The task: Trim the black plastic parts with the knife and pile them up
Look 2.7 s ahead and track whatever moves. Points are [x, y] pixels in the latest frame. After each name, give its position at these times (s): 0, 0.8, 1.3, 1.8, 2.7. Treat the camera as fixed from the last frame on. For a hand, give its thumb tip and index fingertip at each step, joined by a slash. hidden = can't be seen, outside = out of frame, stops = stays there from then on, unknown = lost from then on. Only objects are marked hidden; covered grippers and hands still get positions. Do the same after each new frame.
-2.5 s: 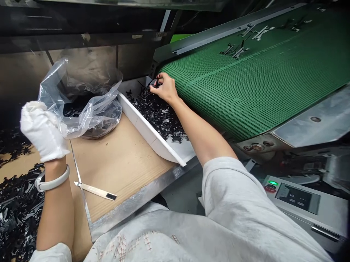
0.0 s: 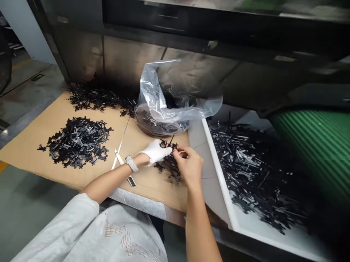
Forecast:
small bunch of black plastic sprues: [170, 160] [100, 82] hidden hidden hidden
left hand: [171, 149]/[165, 145] [93, 71]/[92, 77] [96, 75]/[94, 75] [90, 83]/[85, 77] [89, 108]/[90, 106]
right hand: [173, 150]/[171, 151] [104, 61]/[103, 56] [117, 96]/[115, 90] [117, 114]/[113, 108] [123, 108]/[118, 102]

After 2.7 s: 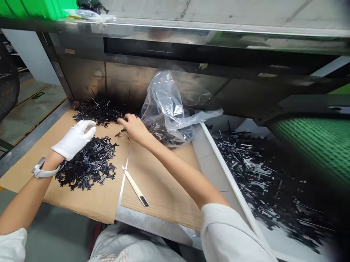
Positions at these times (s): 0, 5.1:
left hand: [96, 128]/[96, 124] [120, 177]/[119, 175]
right hand: [127, 124]/[122, 118] [325, 160]/[339, 149]

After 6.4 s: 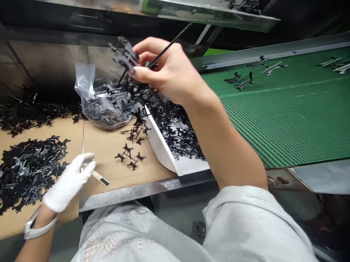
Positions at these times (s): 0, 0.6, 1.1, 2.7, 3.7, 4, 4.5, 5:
large bunch of black plastic sprues: [130, 76] [57, 93] [46, 89] hidden hidden hidden hidden hidden
black plastic sprue: [130, 156] [116, 156] [0, 83] hidden hidden hidden hidden hidden
black plastic sprue: [137, 131] [132, 136] [132, 136] [129, 142] [19, 82] hidden hidden hidden
black plastic sprue: hidden [141, 114] [141, 114] [141, 114] [140, 111] [138, 115] [56, 169] [58, 162]
left hand: [97, 163]/[94, 154] [116, 157]/[113, 156] [14, 80]/[12, 83] [58, 111]/[61, 102] [32, 84]/[16, 78] [0, 87]/outside [47, 162]/[51, 161] [15, 162]/[27, 173]
right hand: [127, 75]/[131, 65] [43, 82]/[48, 74] [29, 75]/[32, 71] [130, 143]/[131, 137] [137, 122]/[131, 116] [136, 121]/[130, 119] [54, 176]/[43, 190] [60, 151]/[59, 155]

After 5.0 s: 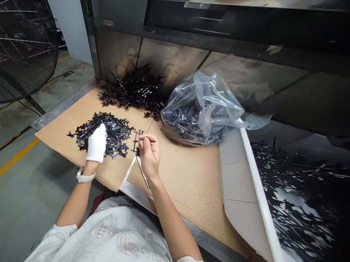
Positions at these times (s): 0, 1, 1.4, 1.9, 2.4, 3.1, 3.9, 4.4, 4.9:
black plastic sprue: [137, 143] [158, 159] [193, 180] stops
black plastic sprue: hidden hidden hidden [148, 83] [159, 93] [172, 157] [145, 146] [135, 137] [130, 143]
black plastic sprue: hidden hidden hidden hidden hidden [169, 148] [162, 151] stops
left hand: [107, 124]/[107, 135] [123, 128]/[121, 138] [109, 126]/[105, 119] [99, 122]/[98, 123] [120, 115]/[122, 118] [163, 149]/[162, 142] [139, 138]/[138, 144] [108, 119]/[102, 126] [104, 119]/[97, 123]
right hand: [144, 135]/[139, 137] [169, 155]/[166, 158] [190, 162]/[189, 156] [151, 76]/[149, 79] [163, 86]/[162, 93] [183, 151]/[183, 159] [144, 152]/[138, 155] [137, 137]/[132, 140] [133, 143]/[128, 146]

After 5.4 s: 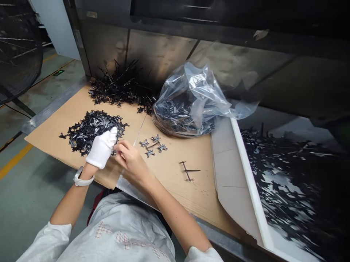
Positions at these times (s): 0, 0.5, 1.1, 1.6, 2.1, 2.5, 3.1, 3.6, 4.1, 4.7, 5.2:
black plastic sprue: [116, 148] [196, 169] [199, 174] [198, 172] [195, 173] stops
black plastic sprue: [153, 146] [153, 146] [153, 146] [153, 146] [158, 147] [161, 148] [143, 143] [143, 142] [131, 149] [165, 163] [196, 172]
left hand: [119, 130]/[114, 140] [107, 119]/[98, 126] [110, 115]/[106, 107] [131, 124]/[128, 118] [156, 143]/[149, 138] [158, 142]/[154, 143] [136, 132]/[139, 135] [106, 120]/[95, 124] [130, 139]/[132, 141] [111, 124]/[106, 133] [104, 119]/[97, 118]
right hand: [117, 152]/[111, 154] [194, 170]/[191, 170] [205, 168]/[206, 170] [205, 168]/[211, 163] [195, 166]/[206, 165] [207, 172]/[213, 167] [153, 135]/[144, 143] [143, 144]/[143, 149] [133, 158]/[126, 161] [170, 165]/[166, 166] [199, 171]/[196, 171]

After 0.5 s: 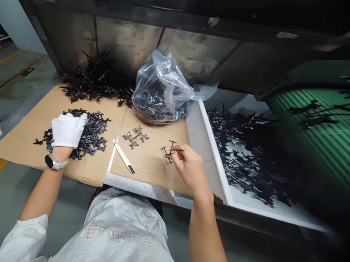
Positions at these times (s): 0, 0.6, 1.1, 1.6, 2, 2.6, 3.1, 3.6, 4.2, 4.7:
black plastic sprue: [136, 137] [136, 137] [136, 137] [140, 137] [142, 137] [122, 135] [121, 135] [111, 144] [144, 150] [174, 153]
left hand: [84, 117]/[77, 125] [85, 112]/[81, 104] [110, 118]/[107, 113] [138, 134]/[132, 130] [139, 132]/[136, 134] [116, 126]/[118, 128] [83, 118]/[73, 124] [110, 134]/[113, 135] [88, 121]/[85, 131] [80, 118]/[74, 117]
right hand: [172, 152]/[169, 152] [180, 148]/[182, 150] [180, 148]/[185, 143] [173, 149]/[182, 146] [183, 152]/[187, 147] [130, 126]/[124, 135] [123, 136]/[124, 141] [116, 151]/[109, 156] [150, 151]/[147, 153] [177, 152]/[174, 153]

